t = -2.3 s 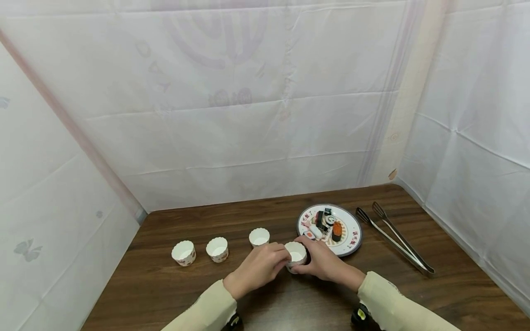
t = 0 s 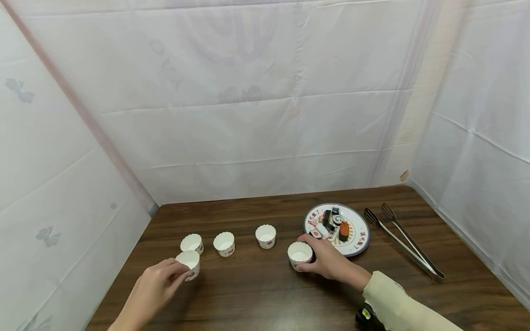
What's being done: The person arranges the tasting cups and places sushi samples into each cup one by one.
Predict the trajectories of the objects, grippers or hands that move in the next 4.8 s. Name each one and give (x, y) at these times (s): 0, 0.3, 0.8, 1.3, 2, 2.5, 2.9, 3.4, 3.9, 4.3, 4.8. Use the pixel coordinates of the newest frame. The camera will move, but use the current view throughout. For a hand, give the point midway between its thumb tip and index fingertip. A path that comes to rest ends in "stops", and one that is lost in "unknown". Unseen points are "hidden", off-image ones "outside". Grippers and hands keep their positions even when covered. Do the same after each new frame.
white paper tasting cup: (189, 264) (183, 271) (176, 279) stops
left hand: (183, 277) (176, 284) (167, 293) (166, 294) (166, 294) (169, 293) (168, 291) (171, 283) (187, 267) (200, 262) (221, 256)

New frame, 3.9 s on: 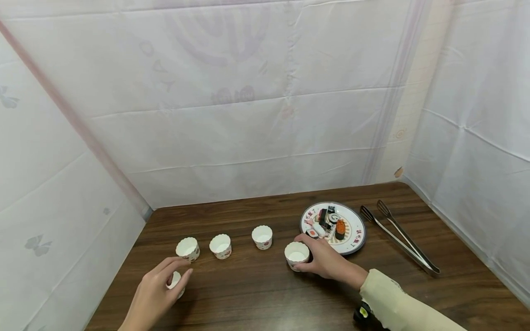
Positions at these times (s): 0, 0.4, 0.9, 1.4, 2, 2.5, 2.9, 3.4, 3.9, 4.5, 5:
left hand: (183, 272) (196, 265) (218, 259) (240, 252) (272, 251) (283, 256) (285, 261) stops

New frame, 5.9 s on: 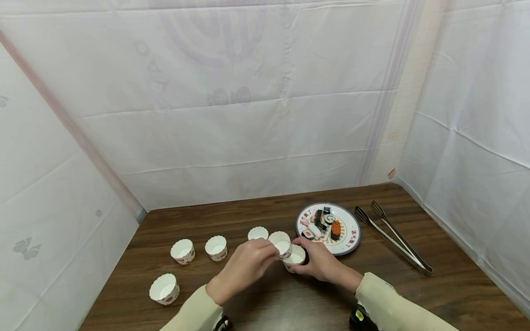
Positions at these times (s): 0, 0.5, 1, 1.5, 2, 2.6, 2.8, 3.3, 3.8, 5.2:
white paper tasting cup: (280, 245) (254, 248) (232, 254) (221, 260) (213, 266) (212, 270) (212, 272) (211, 278) stops
left hand: (273, 259) (249, 261) (227, 268) (214, 275) (205, 282) (203, 287) (203, 288) (204, 294) (203, 295) (206, 288)

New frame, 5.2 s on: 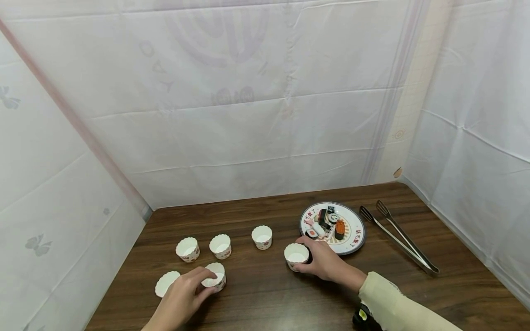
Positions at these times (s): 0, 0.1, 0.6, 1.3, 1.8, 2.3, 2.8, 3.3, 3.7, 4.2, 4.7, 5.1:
left hand: (210, 286) (211, 284) (221, 274) (254, 257) (272, 255) (282, 259) (286, 265) (287, 268) (286, 268) (287, 268) (287, 267) (283, 263)

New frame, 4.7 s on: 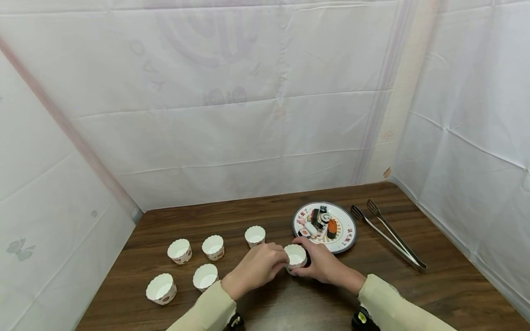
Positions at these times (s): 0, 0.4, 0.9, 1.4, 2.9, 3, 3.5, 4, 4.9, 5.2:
white paper tasting cup: (296, 256) (291, 250) (273, 247) (259, 255) (252, 273) stops
white paper tasting cup: hidden (297, 262) (295, 260) (294, 260) (295, 260) (295, 260) (295, 260) (292, 259) (282, 252) (282, 253)
left hand: (280, 267) (277, 262) (261, 259) (247, 267) (239, 285) stops
right hand: (284, 257) (285, 257) (284, 260) (284, 260) (284, 260) (284, 260) (284, 260) (281, 259) (272, 252) (272, 252)

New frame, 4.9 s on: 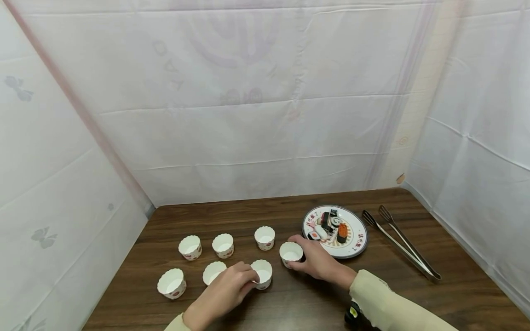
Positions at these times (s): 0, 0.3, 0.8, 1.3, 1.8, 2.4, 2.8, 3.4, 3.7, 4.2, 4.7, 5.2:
metal serving tongs: (403, 244) (403, 244) (403, 244) (403, 244) (403, 244) (403, 244) (403, 244) (403, 244) (396, 238) (396, 238) (397, 234) (389, 218)
left hand: (250, 287) (251, 287) (251, 282) (240, 272) (205, 266) (173, 263) (169, 267) (166, 275) stops
right hand: (281, 253) (281, 253) (281, 250) (292, 244) (320, 236) (358, 230) (375, 232) (385, 236) (388, 238) (388, 238) (392, 234) (384, 221)

